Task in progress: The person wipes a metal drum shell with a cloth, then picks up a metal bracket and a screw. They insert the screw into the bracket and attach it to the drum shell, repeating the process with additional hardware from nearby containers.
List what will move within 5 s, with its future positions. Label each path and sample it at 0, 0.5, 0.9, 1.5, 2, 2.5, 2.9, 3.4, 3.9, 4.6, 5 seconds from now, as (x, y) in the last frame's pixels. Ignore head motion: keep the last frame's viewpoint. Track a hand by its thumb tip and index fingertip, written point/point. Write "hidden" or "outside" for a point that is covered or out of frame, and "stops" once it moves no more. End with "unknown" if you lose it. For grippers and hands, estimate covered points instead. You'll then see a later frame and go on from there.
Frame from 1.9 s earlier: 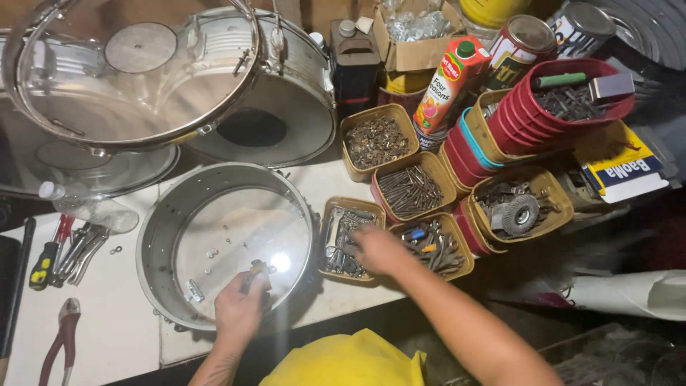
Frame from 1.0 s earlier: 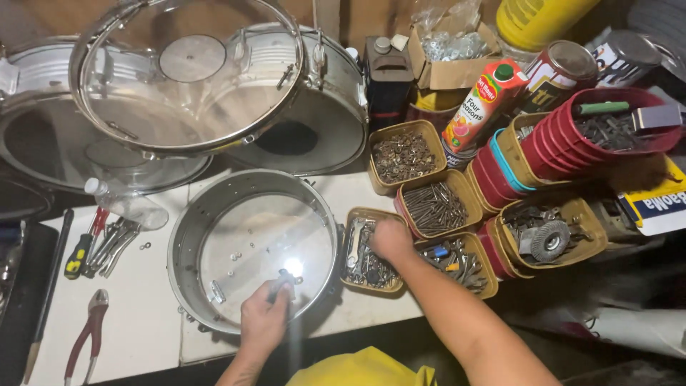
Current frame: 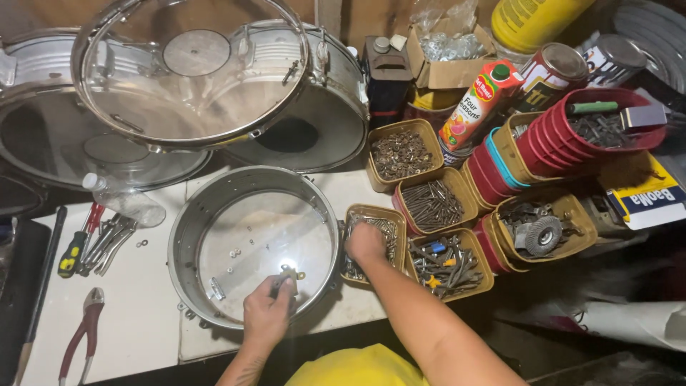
bunch of silver wrenches: (353, 227) (353, 225) (374, 239) (432, 257) (449, 274) stops
left hand: (287, 281)/(290, 280) (286, 281)/(291, 298) (286, 280)/(291, 293) (288, 281)/(292, 283) (285, 280)/(289, 287) (286, 281)/(292, 287) (285, 280)/(289, 285) (289, 280)/(292, 288) (288, 279)/(288, 282) stops
right hand: (357, 242)/(358, 241) (352, 247)/(357, 239) (372, 232)/(374, 233) (449, 268)/(430, 243) (360, 269)/(352, 263) (376, 261)/(355, 253) (370, 259)/(357, 251) (457, 263)/(450, 242) (420, 276)/(431, 249) (362, 274)/(362, 263) (364, 267)/(366, 261)

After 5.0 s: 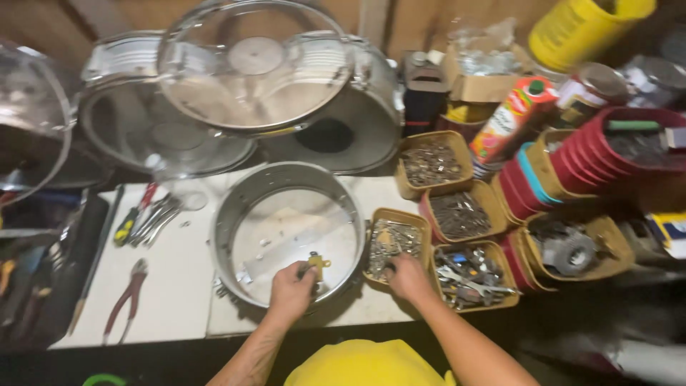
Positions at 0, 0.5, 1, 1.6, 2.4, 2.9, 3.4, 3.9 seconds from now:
small metal bracket: (316, 264) (319, 259) (301, 267) (305, 265) (302, 268) (255, 286) (220, 303) (211, 307)
metal screw: (388, 266) (345, 254) (315, 262) (316, 264) (315, 265) (267, 281) (236, 294) (225, 298)
left hand: (314, 269)/(316, 270) (316, 263)/(319, 267) (294, 283)/(302, 276) (298, 271)/(297, 264) (293, 268)/(293, 267) (242, 285)/(246, 285) (202, 305)/(211, 302) (198, 308)/(199, 304)
right hand: (386, 269)/(388, 264) (345, 262)/(347, 254) (312, 266)/(315, 262) (313, 265)/(313, 265) (314, 267)/(314, 267) (267, 283)/(271, 283) (234, 296)/(240, 297) (225, 299)/(231, 302)

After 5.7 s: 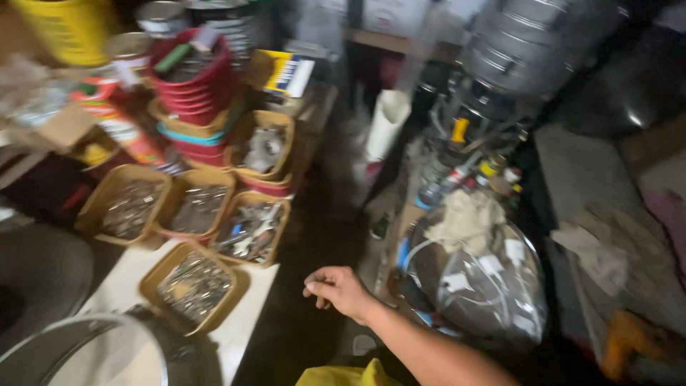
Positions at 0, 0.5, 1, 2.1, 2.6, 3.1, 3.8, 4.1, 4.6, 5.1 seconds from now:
right hand: (309, 286)/(306, 285) (473, 247)/(474, 244) (492, 242)/(513, 248) (546, 344)/(555, 351) (520, 289)/(520, 281) (525, 297)/(525, 299) (571, 323)/(572, 305) (571, 327)/(563, 296) (548, 280)/(546, 274) (520, 246)/(525, 237)

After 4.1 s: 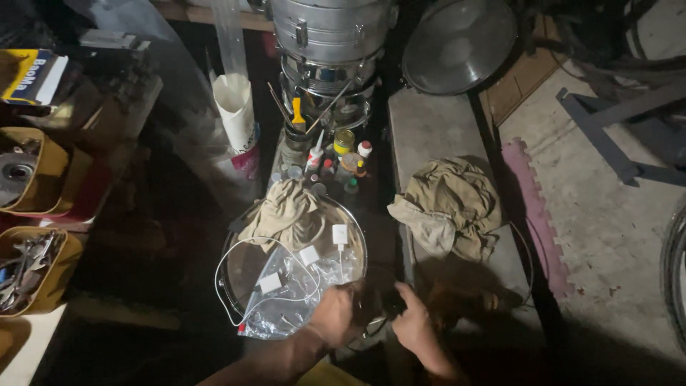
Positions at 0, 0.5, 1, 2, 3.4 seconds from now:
white charger with cable: (340, 234) (340, 234) (340, 234) outside outside
left hand: (355, 320)/(350, 313) (328, 270)/(324, 266) (277, 294)/(268, 275) outside outside
right hand: (401, 315)/(394, 284) (389, 267)/(387, 261) (359, 236)/(364, 226) outside outside

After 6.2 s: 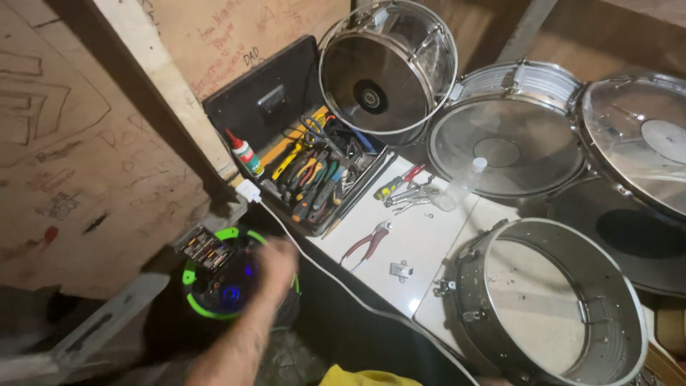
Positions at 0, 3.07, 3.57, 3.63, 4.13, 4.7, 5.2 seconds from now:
small metal bracket: (401, 270) (401, 270) (401, 270) (401, 270) (402, 269) (403, 267) (484, 295)
left hand: (291, 242)/(289, 252) (238, 264)/(243, 265) (241, 265)/(233, 265) (254, 261)/(245, 259) (389, 283)/(406, 271) (403, 276)/(401, 255) (488, 305)/(482, 287)

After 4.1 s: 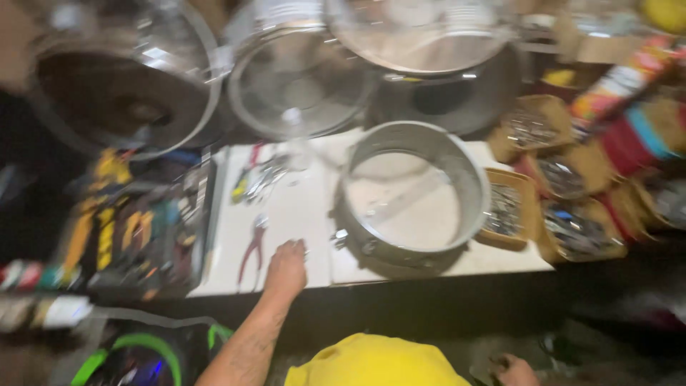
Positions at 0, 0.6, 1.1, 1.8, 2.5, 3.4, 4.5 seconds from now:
small metal bracket: (296, 246) (298, 241) (366, 222) (391, 254) (466, 210) (502, 215) (514, 215)
metal screw: hidden hidden hidden hidden (536, 209) (504, 209) (505, 204)
left hand: (294, 263)/(302, 242) (300, 250)/(288, 232) (365, 230)/(353, 219) (386, 257)/(377, 255) (465, 222)/(453, 211) (487, 223)/(477, 218) (510, 225)/(501, 217)
right hand: (492, 365)/(493, 362) outside (504, 215)/(500, 211) (499, 206)/(492, 203) (528, 211)/(522, 209) (509, 220)/(503, 219) (507, 222)/(502, 221)

